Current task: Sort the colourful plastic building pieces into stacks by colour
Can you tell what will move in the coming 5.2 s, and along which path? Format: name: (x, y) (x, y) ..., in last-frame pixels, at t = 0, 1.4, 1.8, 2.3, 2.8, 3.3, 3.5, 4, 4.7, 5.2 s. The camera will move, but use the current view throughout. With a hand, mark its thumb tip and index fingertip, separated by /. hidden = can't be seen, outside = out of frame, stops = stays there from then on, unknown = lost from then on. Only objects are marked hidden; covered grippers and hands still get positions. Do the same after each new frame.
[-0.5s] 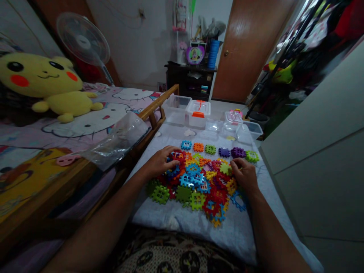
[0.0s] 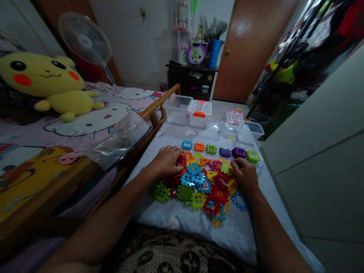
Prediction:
red window building piece: (181, 160) (189, 158) (197, 159) (198, 165) (194, 167) (195, 164) (181, 145) (177, 144) stops
left hand: (182, 168)/(186, 154) (188, 165)/(196, 154) (197, 167)/(203, 154) (200, 172)/(207, 161) (192, 175)/(195, 169) (193, 170)/(198, 161) (181, 151)/(185, 142) (175, 149)/(179, 143) (173, 148)/(178, 143) (173, 152)/(177, 146)

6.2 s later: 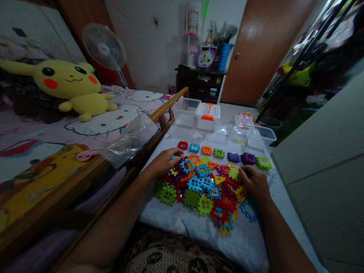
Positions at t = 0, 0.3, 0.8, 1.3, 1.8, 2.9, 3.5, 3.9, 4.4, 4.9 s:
blue frame building piece: (178, 159) (176, 158) (177, 158) (178, 160) (183, 158) hidden (183, 160) (181, 165) (183, 167) (173, 146)
left hand: (180, 159)/(184, 156) (175, 165)/(179, 157) (175, 166)/(181, 154) (175, 163)/(177, 160) (179, 162)/(191, 155) (185, 169)/(194, 169) (177, 166)/(188, 156) (176, 168)/(186, 159) (180, 166)/(187, 165) (171, 154)/(176, 143)

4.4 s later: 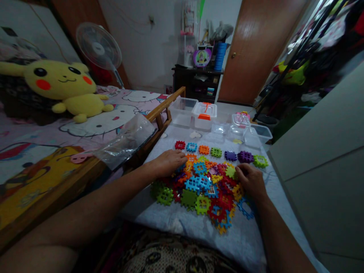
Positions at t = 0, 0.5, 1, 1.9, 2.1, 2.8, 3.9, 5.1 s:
blue frame building piece: (181, 167) (170, 146) (188, 144) (195, 147) (194, 146) stops
left hand: (177, 166)/(184, 165) (168, 154)/(173, 143) (185, 151)/(187, 144) (190, 153)/(195, 146) (191, 153)/(198, 139) (200, 172)/(200, 167) (203, 191)/(204, 178) (198, 170)/(200, 161)

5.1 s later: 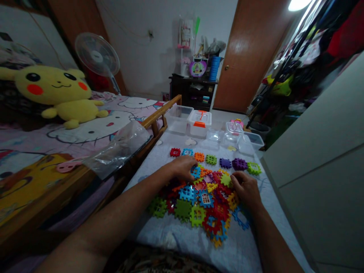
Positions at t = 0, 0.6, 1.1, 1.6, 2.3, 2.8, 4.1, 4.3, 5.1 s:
blue open-centre building piece: (196, 171) (188, 151) stops
blue four-pane building piece: (187, 194) (187, 194) (187, 194) (189, 194) (191, 182) (195, 174) stops
blue piece with white window: (205, 199) (205, 199) (205, 199) (205, 199) (205, 199) (205, 199) (192, 180) stops
left hand: (193, 179)/(195, 169) (186, 156)/(188, 149) (186, 158)/(189, 151) (188, 188)/(194, 183) (189, 192)/(199, 176) (194, 182)/(200, 167) (193, 170)/(196, 168) (191, 168)/(194, 167) (189, 181)/(197, 170)

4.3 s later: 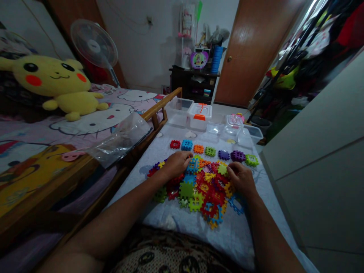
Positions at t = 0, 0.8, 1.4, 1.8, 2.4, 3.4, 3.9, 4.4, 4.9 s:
blue four-pane building piece: (193, 164) (193, 165) (186, 140) stops
blue piece with white window: (191, 169) (192, 169) (187, 143) stops
purple building piece: hidden hidden (172, 164) (172, 164) (172, 161) (189, 169) (198, 174) (221, 160) (245, 174)
left hand: (191, 158)/(194, 158) (188, 171)/(196, 161) (183, 146)/(189, 136) (185, 149)/(192, 141) (172, 163)/(176, 154) unknown
right hand: (228, 168)/(228, 170) (228, 168)/(228, 170) (228, 168)/(228, 170) (228, 168)/(228, 170) (227, 168)/(227, 170) (224, 170)/(222, 171) (200, 180)/(199, 167) (219, 169)/(219, 158) (244, 182)/(244, 172)

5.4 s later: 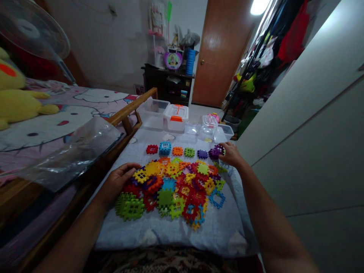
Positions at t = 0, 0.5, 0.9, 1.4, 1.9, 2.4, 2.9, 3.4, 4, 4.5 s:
light green solid building piece: (203, 168) (203, 168) (203, 168) (203, 168) (202, 167) (209, 165) (227, 159) (218, 165) hidden hidden
left hand: (138, 171)/(140, 168) (138, 171)/(140, 168) (139, 172)/(140, 168) (139, 171)/(140, 169) (135, 168)/(141, 168) (134, 166)/(141, 168) (138, 164)/(141, 167) (147, 159)/(146, 157) (143, 159)/(142, 156) (143, 157)/(142, 156)
right hand: (220, 155)/(218, 146) (217, 159)/(214, 149) (217, 158)/(214, 150) (210, 166)/(208, 159) (201, 173)/(200, 164) (207, 170)/(207, 160) (225, 164)/(226, 159) (215, 169)/(215, 161) (178, 174)/(175, 164) (180, 167)/(179, 170)

